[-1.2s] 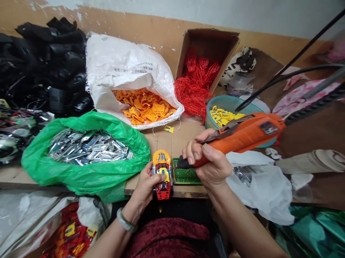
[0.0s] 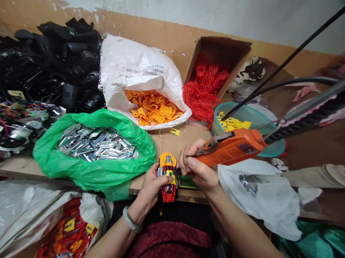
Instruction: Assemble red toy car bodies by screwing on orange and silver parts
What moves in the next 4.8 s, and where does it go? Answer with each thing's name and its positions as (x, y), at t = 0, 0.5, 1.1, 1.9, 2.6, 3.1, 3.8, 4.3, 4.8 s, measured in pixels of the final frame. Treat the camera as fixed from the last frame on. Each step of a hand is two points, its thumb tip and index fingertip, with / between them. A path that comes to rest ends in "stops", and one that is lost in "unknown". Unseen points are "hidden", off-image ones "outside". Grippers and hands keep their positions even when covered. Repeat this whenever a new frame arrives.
orange electric screwdriver: (227, 149) (241, 153) (235, 158) (268, 156) (243, 161) (235, 162) (243, 165) (237, 166) (245, 163)
left hand: (173, 177)/(168, 164) (174, 177)/(167, 165) (175, 177)/(167, 165) (175, 175)/(167, 164) (174, 175)/(167, 164) (174, 174)/(167, 164) (176, 174)/(168, 164) (172, 173)/(166, 166) (169, 178)/(162, 167)
right hand: (188, 159)/(191, 155) (208, 156)/(210, 151) (208, 159)/(209, 155) (226, 158)/(226, 153) (205, 165)/(204, 159) (194, 170)/(196, 166) (215, 167)/(214, 162) (209, 168)/(209, 163) (216, 165)/(216, 160)

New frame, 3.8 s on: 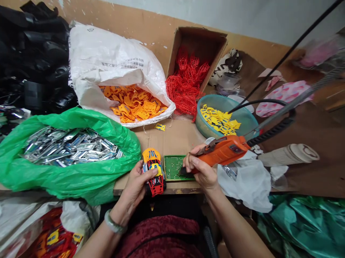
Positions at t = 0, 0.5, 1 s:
left hand: (159, 169)/(152, 160) (155, 168)/(150, 162) (152, 174)/(147, 164)

